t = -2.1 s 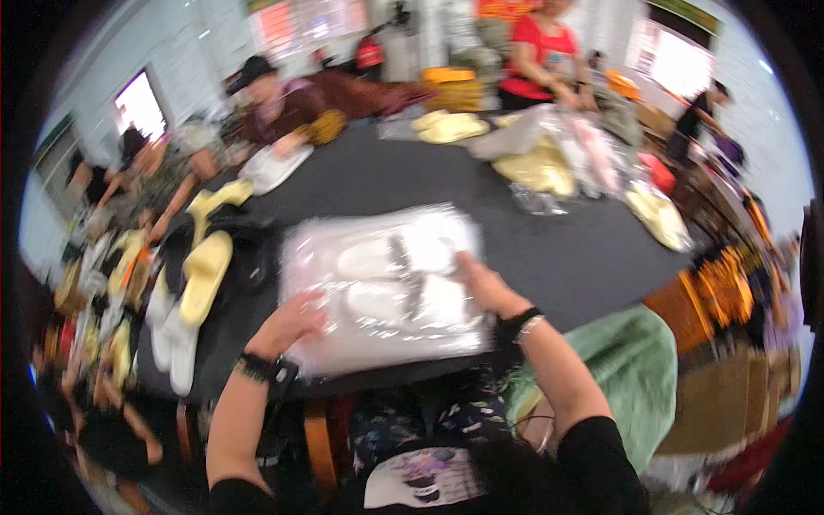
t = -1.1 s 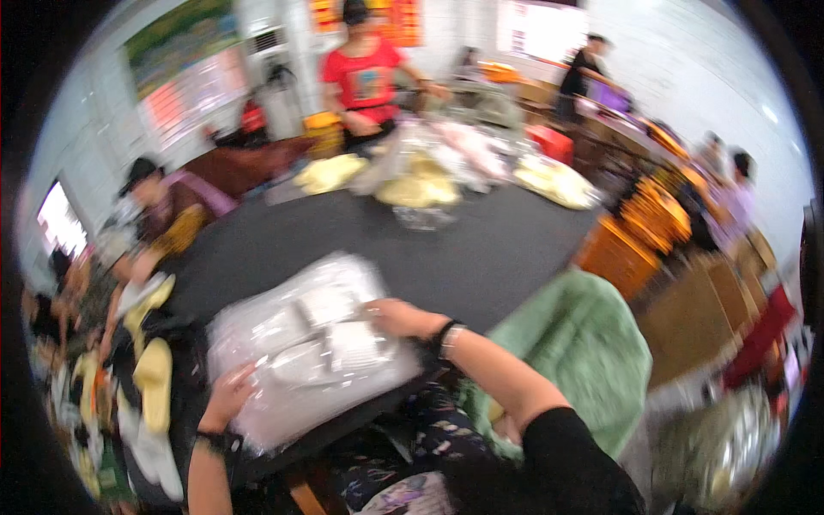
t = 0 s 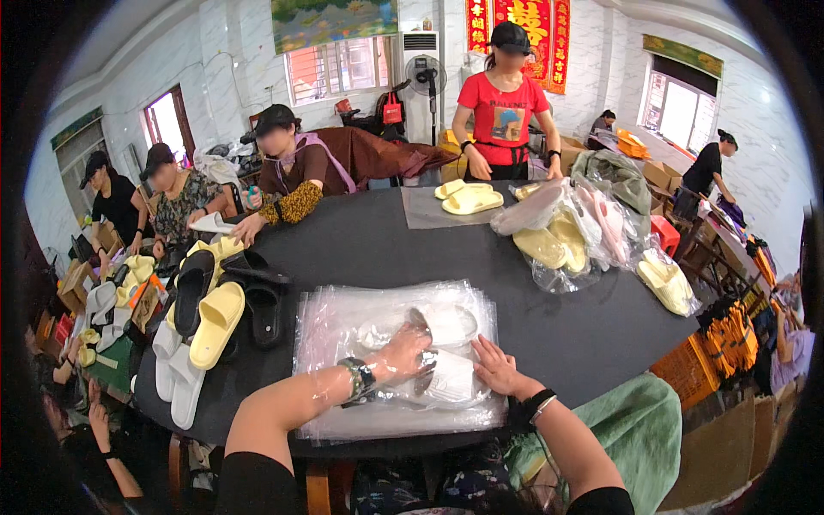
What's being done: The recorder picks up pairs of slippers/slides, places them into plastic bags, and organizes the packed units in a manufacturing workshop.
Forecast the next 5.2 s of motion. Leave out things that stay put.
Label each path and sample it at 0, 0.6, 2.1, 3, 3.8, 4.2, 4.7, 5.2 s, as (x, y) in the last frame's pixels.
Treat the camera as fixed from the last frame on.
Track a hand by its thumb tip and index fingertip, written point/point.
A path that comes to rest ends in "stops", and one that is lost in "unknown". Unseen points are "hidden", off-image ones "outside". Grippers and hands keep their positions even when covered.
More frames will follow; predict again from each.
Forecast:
pair of white slides: (427, 353) (377, 345) (341, 281) (351, 345) (230, 284) (175, 282) (191, 285) (191, 285)
left hand: (428, 362)/(429, 346) (356, 343)/(366, 338) (335, 299)/(334, 296) (362, 340)/(352, 341) (212, 285)/(211, 285) (237, 290)/(225, 275) (398, 391)/(386, 360) (383, 388)/(379, 358)
right hand: (474, 367)/(474, 343) (463, 368)/(473, 340) (446, 407)/(455, 374) (466, 406)/(472, 371) (460, 408)/(467, 372) (461, 410)/(469, 375) (452, 410)/(459, 376) (492, 411)/(495, 389)

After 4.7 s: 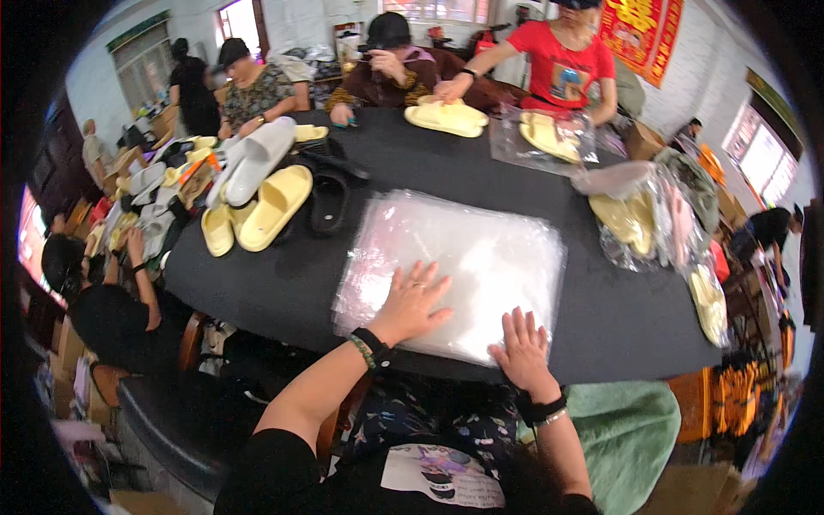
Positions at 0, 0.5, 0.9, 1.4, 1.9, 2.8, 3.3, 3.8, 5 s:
pair of yellow slides: hidden hidden hidden hidden hidden (567, 512) (559, 499) (547, 500) (584, 494)
clear plastic bag: hidden hidden hidden hidden hidden (564, 509) (557, 497) (544, 497) (585, 485)
green woven sack: (612, 438) (612, 438) (593, 457) (582, 455) (612, 461) (595, 453) stops
left hand: (448, 312)/(446, 278) (432, 306)/(437, 275) (421, 296)/(430, 267) (406, 288)/(414, 261) unknown
right hand: (492, 348)/(509, 316) (532, 360)/(543, 339) (549, 459)/(550, 457) (546, 482)/(535, 480) (661, 511)/(668, 504) (579, 512)/outside (581, 498)/(582, 499) (567, 495)/(577, 495) outside

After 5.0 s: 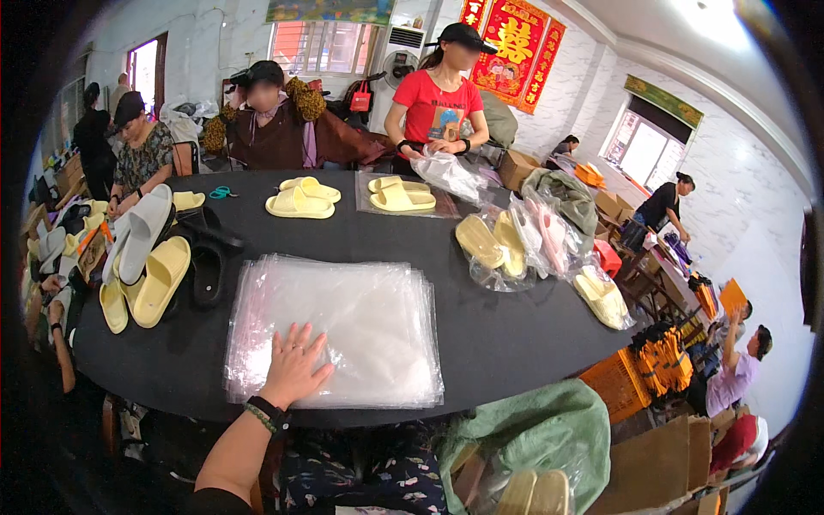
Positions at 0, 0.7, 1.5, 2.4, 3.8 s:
pair of yellow slides: (536, 494) (477, 273) (344, 318) (330, 313) (343, 322)
clear plastic bag: (533, 487) (478, 266) (344, 327) (322, 321) (336, 324)
left hand: (327, 370)/(318, 339) (332, 363)/(323, 332) (343, 369)/(333, 340) (255, 340)/(252, 322) (285, 275)/(284, 288)
right hand: outside (525, 307)/(539, 270) (405, 376)/(410, 344) (362, 400)/(384, 360) (407, 353)/(412, 335)

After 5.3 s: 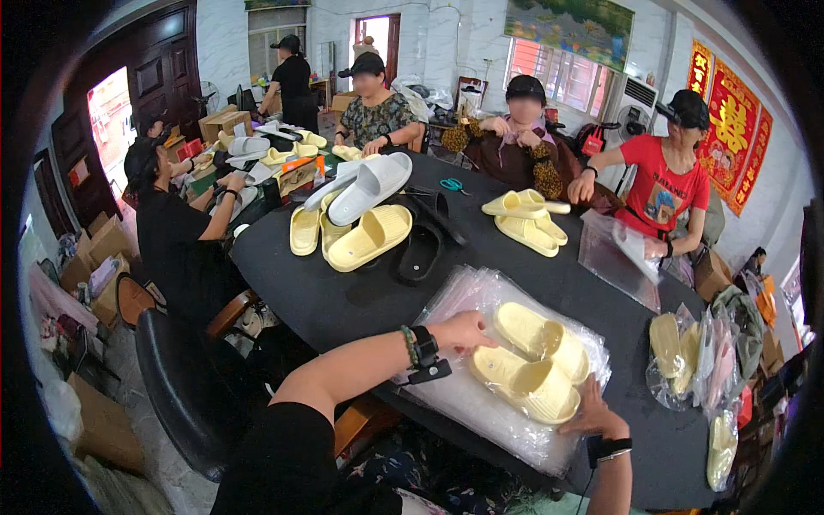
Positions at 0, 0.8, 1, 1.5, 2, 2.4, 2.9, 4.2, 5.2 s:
pair of yellow slides: (530, 363) (532, 360) (534, 363) (531, 363) (531, 363) (530, 364) (529, 366) (520, 292) (491, 338)
clear plastic bag: (518, 363) (520, 357) (518, 361) (512, 363) (509, 364) (510, 366) (514, 369) (507, 380) (514, 373)
left hand: (494, 341)/(482, 333) (481, 322)/(481, 331) (464, 354)/(460, 354) (435, 352)/(440, 354) (481, 347)/(511, 338) (516, 373)/(541, 360) (528, 370)/(539, 361) (514, 284)/(526, 279) (507, 334)/(495, 323)
right hand: (560, 436)/(594, 374) (541, 441)/(580, 385) (542, 432)/(580, 386) (530, 446)/(574, 389) (532, 447)/(576, 395) (531, 446)/(573, 399) (531, 450)/(578, 400) (528, 448)/(573, 390) (554, 439)/(587, 394)

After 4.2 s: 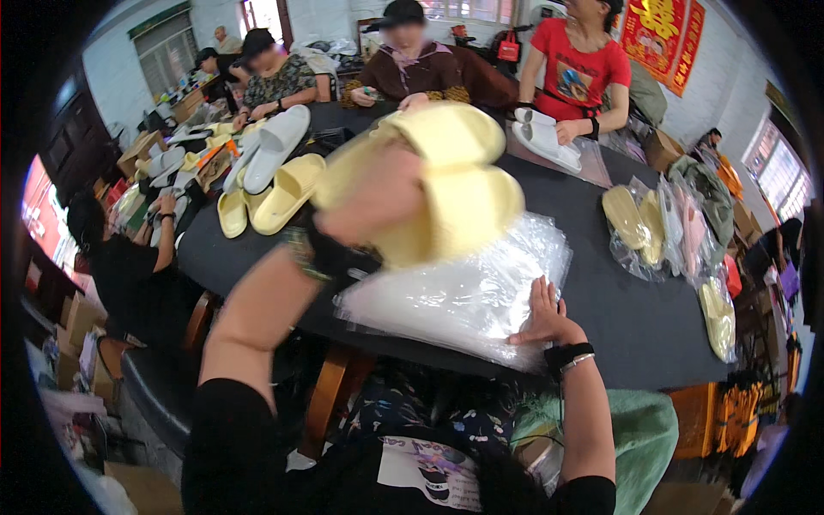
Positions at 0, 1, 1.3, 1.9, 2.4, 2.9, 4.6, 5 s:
pair of yellow slides: (425, 183) (437, 248) (427, 254) (432, 255) (399, 252) (343, 248) hidden hidden
left hand: (424, 181)/(437, 174) (452, 241)/(437, 234) (442, 244)/(429, 237) (446, 246)/(433, 237) (413, 243)/(400, 239) (339, 247)/(359, 234) (439, 142)/(438, 137) (514, 150)/(514, 139)
right hand: (509, 350)/(538, 281) (534, 335)/(554, 282) (525, 269)/(549, 214) (513, 311)/(544, 253) (497, 351)/(518, 295) (494, 337)/(516, 297) (465, 331)/(491, 289) (465, 326)/(488, 281)

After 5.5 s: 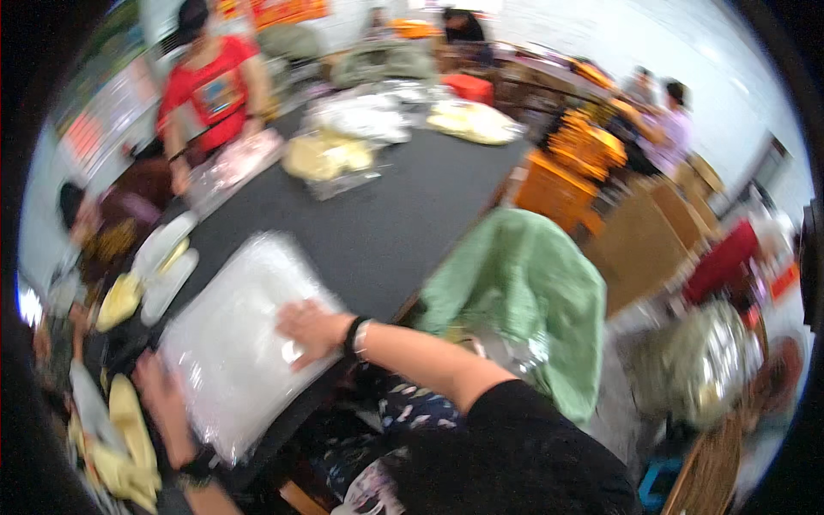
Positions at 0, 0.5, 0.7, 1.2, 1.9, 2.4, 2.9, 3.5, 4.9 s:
left hand: (174, 376)/(157, 356) (275, 358)/(256, 338) (282, 356)/(261, 337) (282, 351)/(263, 331) unknown
right hand: (297, 372)/(278, 325) (308, 363)/(290, 318) (311, 370)/(281, 331) (278, 414)/(243, 387) (466, 250)/(462, 212) (297, 347)/(279, 328) (312, 359)/(297, 326) (313, 360)/(298, 322) (358, 341)/(350, 332)

